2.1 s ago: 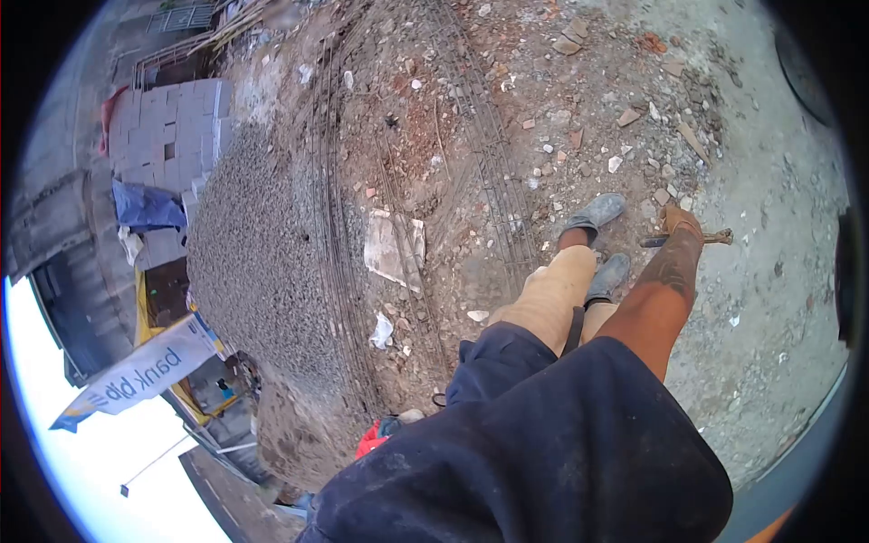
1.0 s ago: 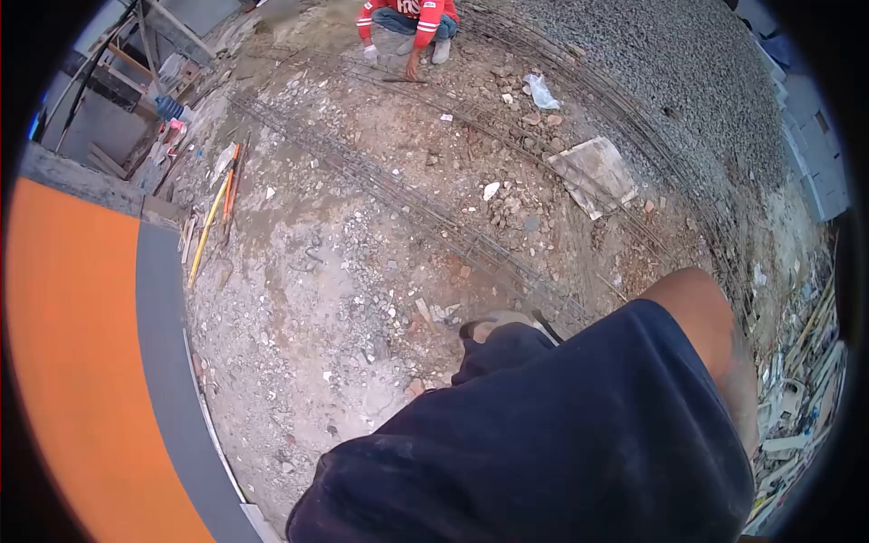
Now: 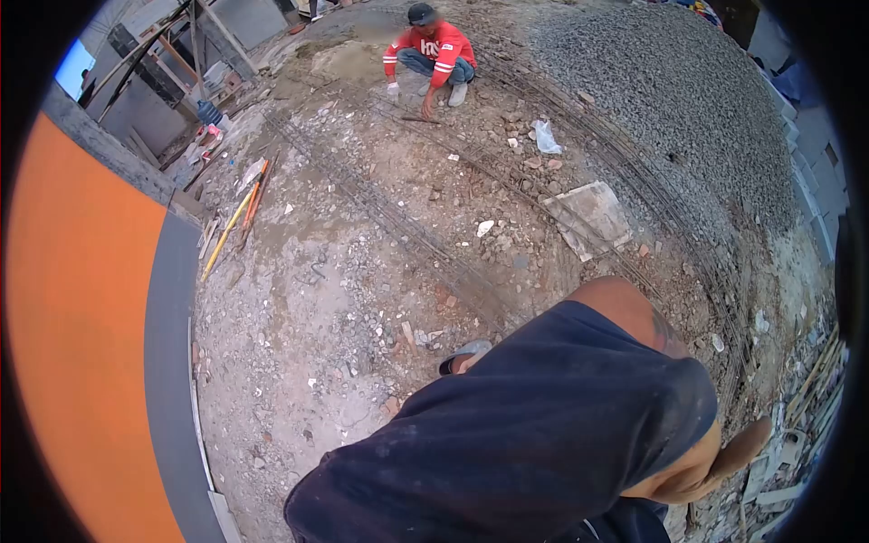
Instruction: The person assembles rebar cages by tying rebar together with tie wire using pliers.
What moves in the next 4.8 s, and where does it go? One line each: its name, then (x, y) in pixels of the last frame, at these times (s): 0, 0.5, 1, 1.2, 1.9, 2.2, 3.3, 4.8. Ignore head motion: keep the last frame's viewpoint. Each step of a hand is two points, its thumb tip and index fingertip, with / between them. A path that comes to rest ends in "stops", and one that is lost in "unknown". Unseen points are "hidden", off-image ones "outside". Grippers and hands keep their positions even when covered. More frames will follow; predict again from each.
metal tie-wire pliers: hidden hidden (689, 464) (684, 427) (380, 376) (364, 416) (355, 355) (376, 292)
left hand: (701, 464)/(701, 460) (695, 471)/(697, 467) (675, 434)/(677, 426) (662, 401)/(663, 393) (384, 407)/(378, 406) (384, 435)/(380, 434) (369, 370)/(365, 373) (381, 304)/(378, 313)

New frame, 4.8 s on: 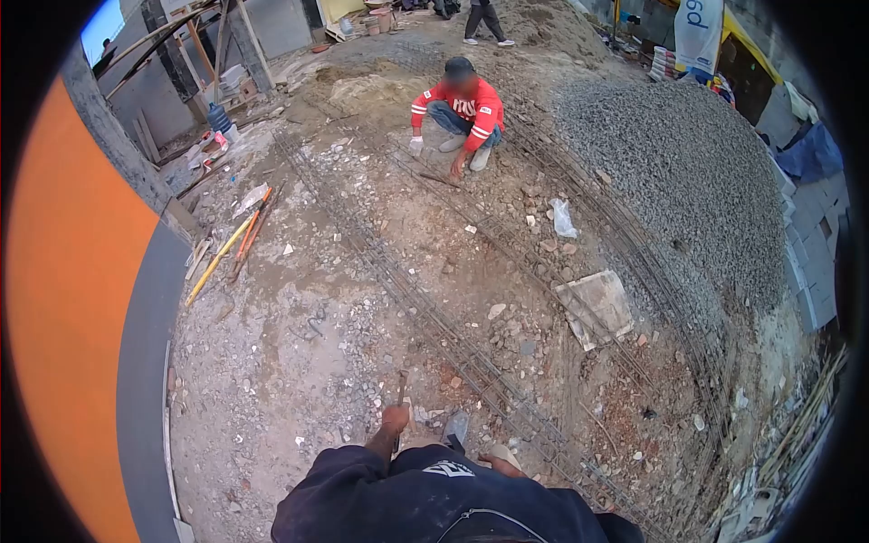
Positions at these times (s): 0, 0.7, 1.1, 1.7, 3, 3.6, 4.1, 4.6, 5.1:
metal tie-wire pliers: (401, 390) (384, 390) (384, 413) (389, 393) (423, 390) (485, 452) (589, 535) (340, 368) (376, 369)
left hand: (408, 405)/(401, 410) (388, 401)/(388, 413) (394, 422)/(384, 431) (403, 418)/(396, 418) (419, 409)/(415, 409) (581, 360)/(575, 353) (591, 501)/(601, 490) (347, 372)/(348, 376) (390, 411)/(383, 409)
right hand: (482, 455)/(478, 461) (465, 445)/(466, 431) (474, 448)/(475, 444) (466, 390)/(467, 386) (450, 430)/(458, 410) (483, 418)/(484, 417) (572, 443)/(571, 444) (535, 480)/(535, 480) (543, 426)/(546, 427)

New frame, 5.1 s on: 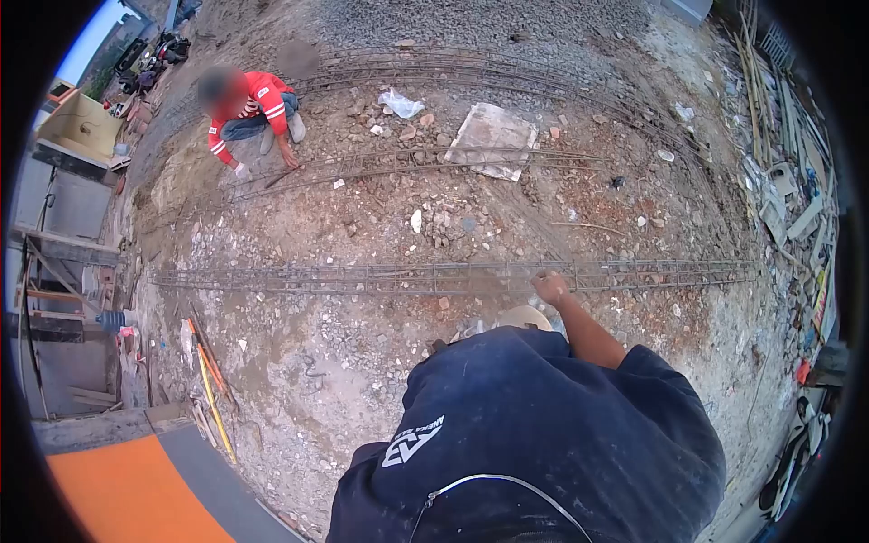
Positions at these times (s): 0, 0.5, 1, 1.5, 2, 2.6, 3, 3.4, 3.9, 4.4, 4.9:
metal tie-wire pliers: (369, 366) (393, 337) (404, 343) (415, 349) (428, 342) (419, 346) (394, 284) (369, 217) (390, 225) (409, 208) (433, 220)
partly assembled rebar cage with loose stirrups: (405, 163) (405, 163) (405, 163) (405, 163) (405, 163) (405, 163) (405, 163) (405, 163) (405, 163) (405, 163) (457, 181)
left hand: (412, 383)/(407, 386) (406, 339)/(409, 345) (434, 365)/(429, 367) (427, 368)/(423, 371) (434, 361)/(427, 366) (425, 366)/(420, 369) (415, 304)/(412, 311) (380, 190)/(379, 198) (390, 202)/(384, 213) (415, 191)/(410, 192) (433, 199)/(435, 197)
right hand: (530, 281)/(535, 278) (566, 324)/(570, 320) (543, 300)/(546, 296) (543, 294)/(547, 295) (544, 305)/(547, 303) (565, 295)/(566, 295) (521, 245)/(522, 247) (471, 95)/(475, 101) (528, 189)/(534, 194) (496, 170)/(506, 171) (511, 153)/(528, 153)

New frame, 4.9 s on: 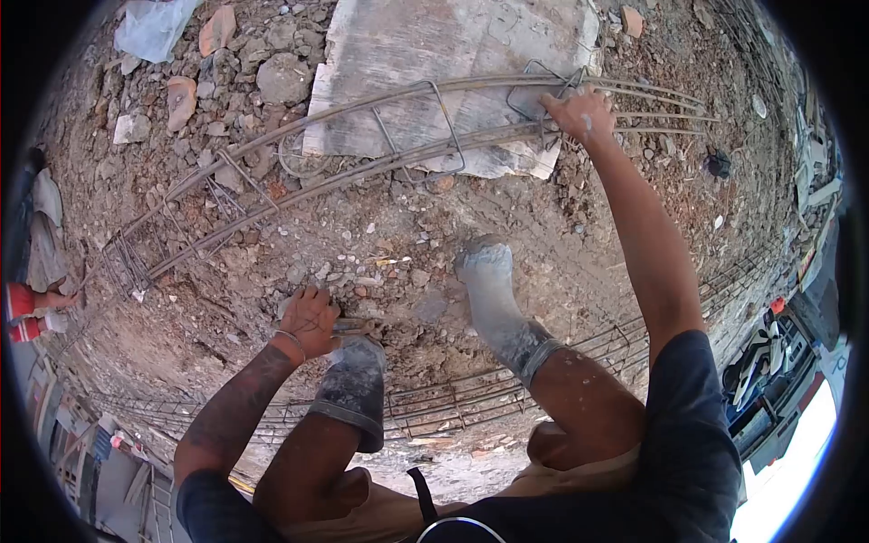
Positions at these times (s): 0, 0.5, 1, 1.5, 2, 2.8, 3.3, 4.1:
metal tie-wire pliers: (346, 327) (319, 280) stops
partly assembled rebar cage with loose stirrups: (360, 136) (346, 123) (345, 124) (298, 146) (319, 146) (234, 130) (297, 126) (274, 149)
left hand: (332, 339)/(333, 319) (406, 185)/(397, 149) (430, 194)/(402, 151) (331, 204)/(359, 193) (253, 214)/(276, 145) (325, 181)/(337, 183) (454, 143)/(395, 121) (324, 209)/(330, 201)
right hand: (540, 93)/(585, 90) (595, 125)/(600, 124) (573, 127)/(582, 135) (580, 118)/(570, 120) (605, 140)/(588, 138) (551, 145)/(549, 143) (550, 133)/(549, 129) (365, 175)/(374, 163)

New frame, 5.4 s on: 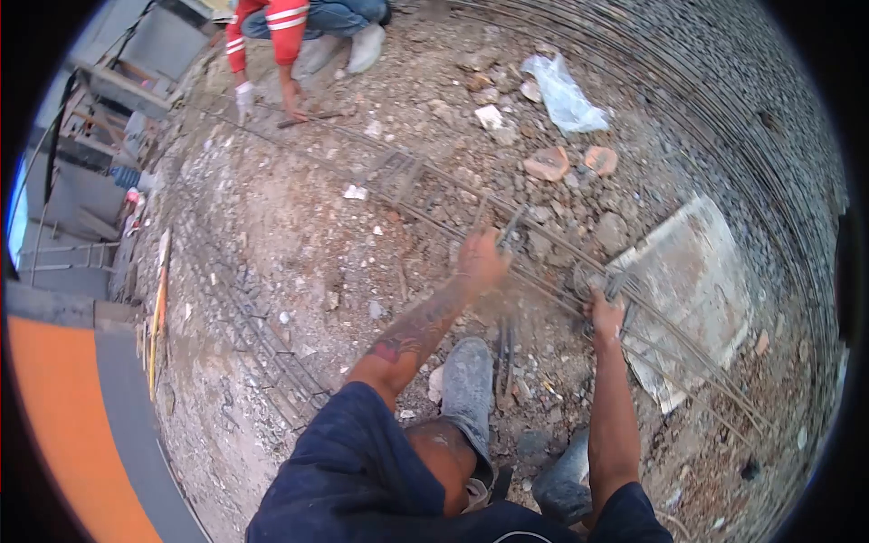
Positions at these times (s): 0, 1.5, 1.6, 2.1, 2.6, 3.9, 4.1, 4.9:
partly assembled rebar cage with loose stirrups: (502, 240) (494, 234) (494, 232) (506, 231) (543, 253) (520, 273) (526, 269) (563, 235)
left hand: (509, 254)/(496, 234) (494, 249)/(485, 260) (491, 252)/(486, 242) (511, 228)/(494, 207) (548, 285)/(581, 243) (546, 283)/(561, 275) (545, 286)/(558, 280) (565, 250)/(578, 243)
right hand: (593, 286)/(614, 289) (597, 289)/(616, 293) (598, 289)/(615, 293) (627, 292)/(622, 301) (640, 308)/(632, 328) (679, 333)/(681, 353) (659, 318)/(659, 339) (679, 297)/(660, 316)

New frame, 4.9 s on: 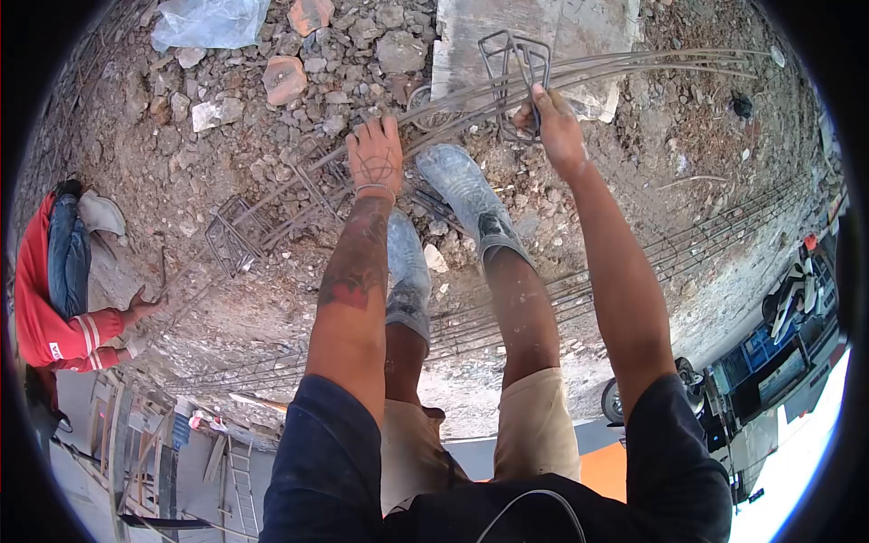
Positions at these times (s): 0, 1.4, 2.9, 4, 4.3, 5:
metal tie-wire pliers: (439, 210) (439, 210) (568, 161) (574, 133) (553, 125) (592, 137)
partly assembled rebar cage with loose stirrups: (369, 156) (441, 130) (415, 140) (435, 129) (410, 141) (411, 128)
left hand: (384, 143)/(386, 125) (495, 136)/(485, 120) (499, 113)/(489, 123) (481, 89)/(487, 104) (444, 114)/(431, 95) (427, 113)/(409, 108)
right hand: (530, 88)/(525, 108) (601, 95)/(625, 91) (549, 178)/(548, 167) (568, 150)/(568, 150) (542, 151)/(544, 149) (577, 153)/(575, 152)

